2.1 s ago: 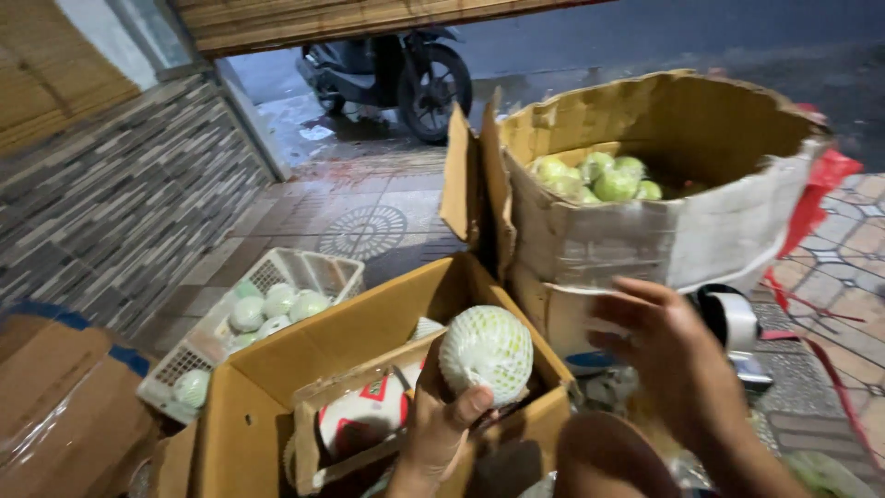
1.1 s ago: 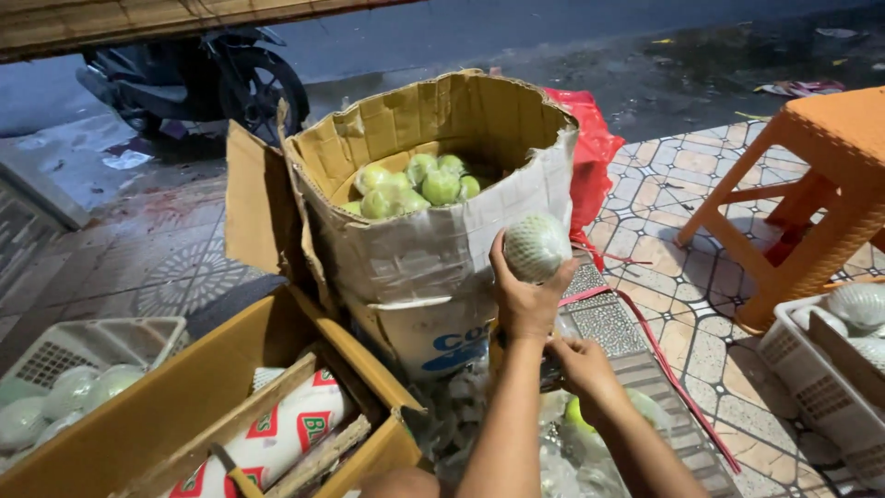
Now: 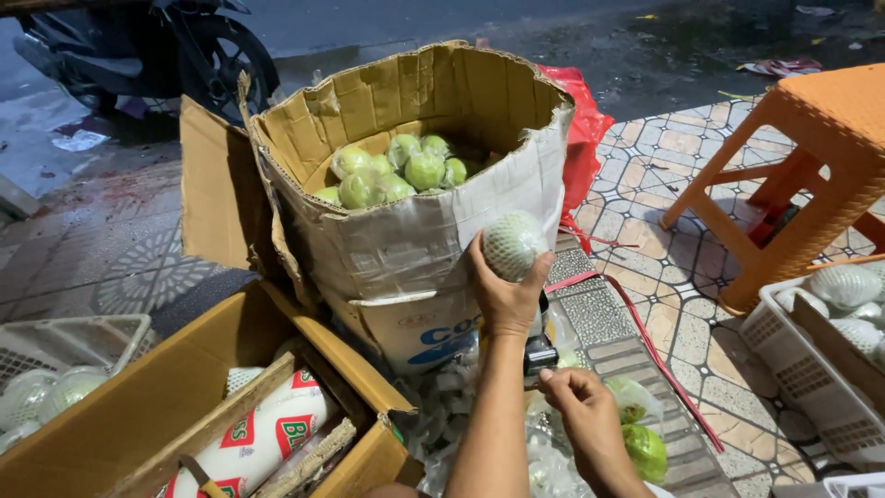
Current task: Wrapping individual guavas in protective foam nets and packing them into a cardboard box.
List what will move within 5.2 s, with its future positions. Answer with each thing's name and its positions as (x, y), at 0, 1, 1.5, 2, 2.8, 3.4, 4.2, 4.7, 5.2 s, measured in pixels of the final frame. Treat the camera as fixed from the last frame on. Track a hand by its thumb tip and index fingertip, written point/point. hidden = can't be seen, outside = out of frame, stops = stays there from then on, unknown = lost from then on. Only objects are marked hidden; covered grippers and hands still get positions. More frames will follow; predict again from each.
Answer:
guava in white foam net: (513, 245) (509, 251) (513, 255) (520, 258) (521, 258) (481, 240) outside outside outside
left hand: (550, 257)/(484, 231) (550, 281)/(482, 223) (562, 289)/(485, 225) (552, 292)/(494, 231) (522, 284)/(501, 231) (459, 265)/(469, 222) outside outside outside
right hand: (545, 372)/(548, 394) (563, 294)/(572, 320) (551, 291)/(545, 290) (560, 282)/(554, 276) (535, 279)/(570, 283) (533, 271)/(539, 303) unknown

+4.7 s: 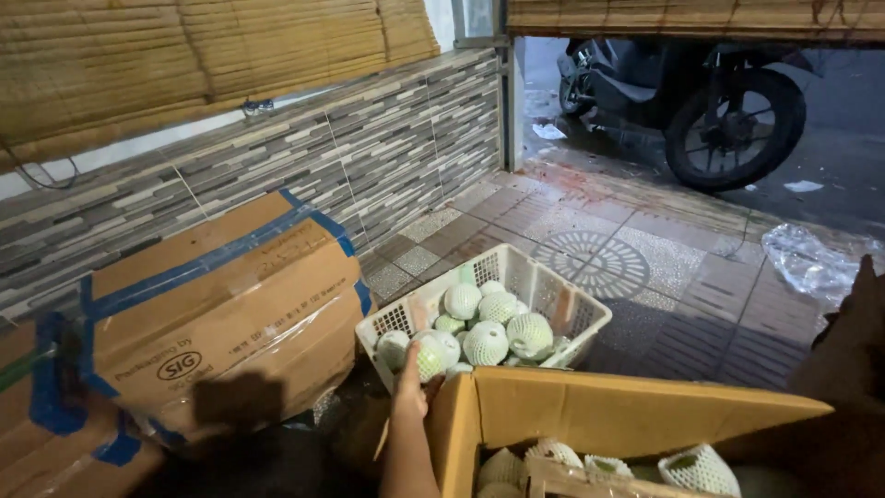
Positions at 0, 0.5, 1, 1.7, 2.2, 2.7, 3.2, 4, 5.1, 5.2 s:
guava in white foam net: (433, 354) (462, 349) stops
guava in white foam net: hidden hidden hidden hidden hidden hidden hidden outside (607, 471) (610, 464)
wooden cling film dispenser frame: (629, 487) (629, 487) (629, 487) outside outside outside outside outside outside outside
cling film roll with red logos: outside outside outside outside outside outside (711, 493) (662, 497) outside outside
left hand: (418, 338)/(418, 361) (434, 311)/(434, 314) outside/(473, 469) outside/(470, 490) outside outside/(484, 478) (467, 439)/(461, 436) outside/(428, 450) (610, 469)/(576, 431) (613, 463)/(575, 427)

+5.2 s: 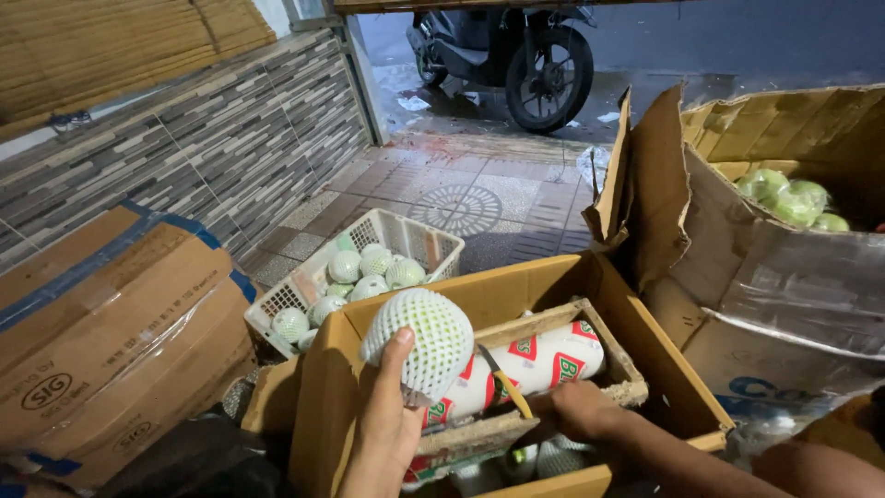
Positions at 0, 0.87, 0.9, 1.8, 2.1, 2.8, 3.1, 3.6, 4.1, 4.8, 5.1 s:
guava in white foam net: (419, 343) (449, 324) (453, 322) (519, 323) (502, 333) (494, 340) (499, 307) (485, 317) (503, 309) (516, 295) (519, 294)
cling film roll with red logos: (505, 372) (521, 368) stops
left hand: (405, 336)/(403, 330) (439, 314)/(431, 314) (443, 313)/(436, 312) (496, 329)/(466, 301) (489, 334)/(471, 299) (494, 337)/(469, 301) (504, 341)/(456, 292) (481, 328)/(441, 287) (508, 351)/(459, 292) (485, 326)/(490, 316) (500, 330)/(507, 322)
right hand: (554, 418)/(546, 419) (579, 411)/(536, 394) (567, 400)/(541, 390) (532, 343)/(529, 291) (549, 332)/(516, 295) (531, 338)/(508, 299) (537, 315)/(510, 290) (514, 341)/(508, 292) (515, 341)/(516, 283) (512, 335)/(537, 287) (521, 334)/(547, 286)

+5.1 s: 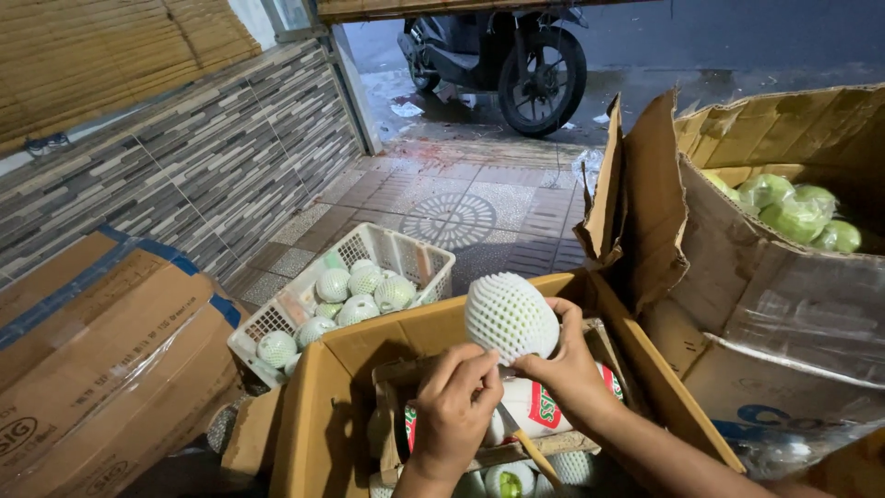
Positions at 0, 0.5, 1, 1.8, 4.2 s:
guava in white foam net: (510, 320) (500, 332) (474, 343) (521, 359) (646, 291)
small knife with yellow handle: (524, 440) (524, 440) (524, 440) (524, 440) (576, 347)
left hand: (488, 362)/(495, 354) (500, 361)/(453, 330) (465, 353)/(444, 326) (480, 347)/(496, 344) (537, 415)/(545, 416)
right hand: (514, 360)/(541, 307) (500, 376)/(533, 316) (534, 358)/(537, 315) (525, 401)/(533, 307) (680, 283)/(633, 269)

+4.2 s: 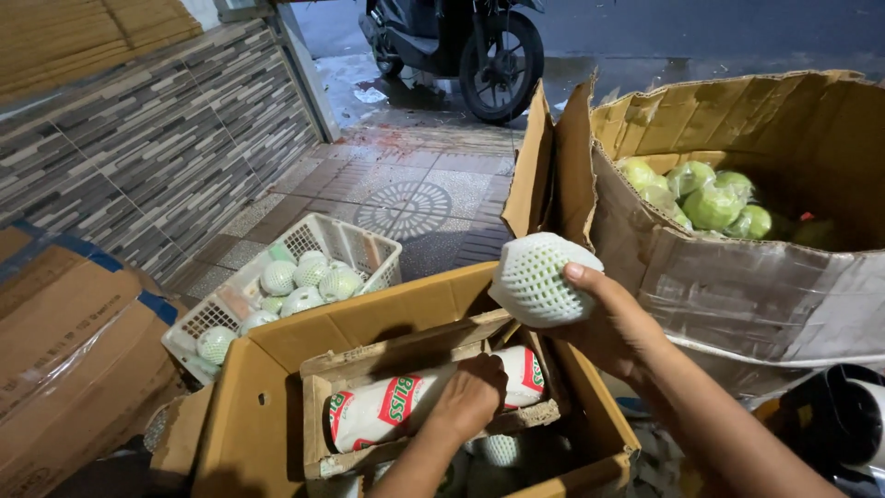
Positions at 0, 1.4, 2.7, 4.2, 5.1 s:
guava in white foam net: (545, 281) (513, 408) (522, 426) (529, 426) (518, 418)
left hand: (470, 403)/(478, 404) (423, 358)/(457, 339) (438, 371)/(425, 375) (405, 404)/(363, 401) (327, 439)/(348, 393)
right hand: (569, 273)/(539, 259) (529, 412)/(496, 375) (541, 431)/(503, 392) (548, 427)/(510, 393) (531, 420)/(502, 393)

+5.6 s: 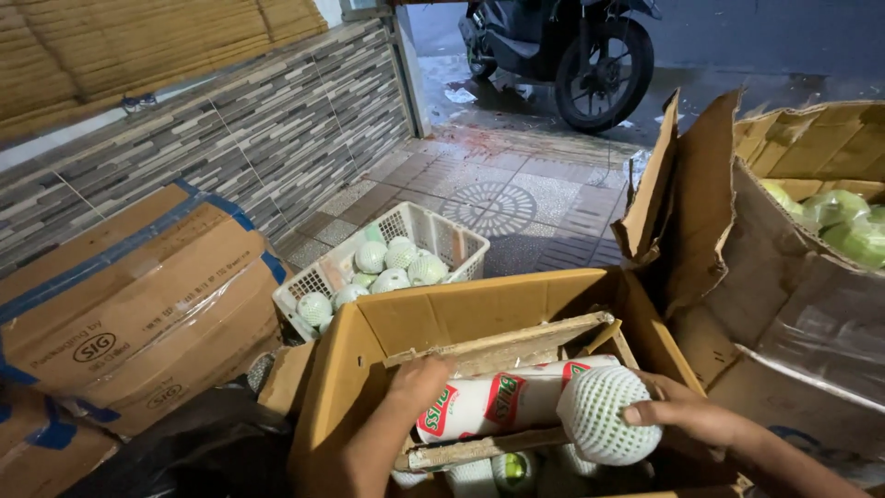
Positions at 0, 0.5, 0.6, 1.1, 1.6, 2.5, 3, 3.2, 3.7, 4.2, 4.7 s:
guava in white foam net: (611, 414) (616, 338) (620, 331) (606, 325) (604, 309) (542, 418) (537, 413) (556, 418) (532, 394) (529, 396) (528, 402)
left hand: (431, 370)/(442, 375) (414, 338)/(420, 340) (419, 337)/(427, 335) (505, 368)/(505, 349) (532, 339)/(530, 333) (558, 313)/(564, 317) (574, 343)/(582, 345) (580, 383)/(587, 384) (590, 463)/(579, 463) (560, 476)/(565, 445) (511, 379)/(522, 408)
right hand: (627, 415)/(593, 385) (639, 326)/(614, 315) (645, 316)/(620, 302) (623, 295)/(602, 309) (628, 278)/(600, 296) (553, 394)/(540, 397) (543, 371)/(532, 386) (574, 369)/(545, 380) (591, 360)/(541, 393) (538, 372)/(526, 385) (532, 378)/(520, 385)

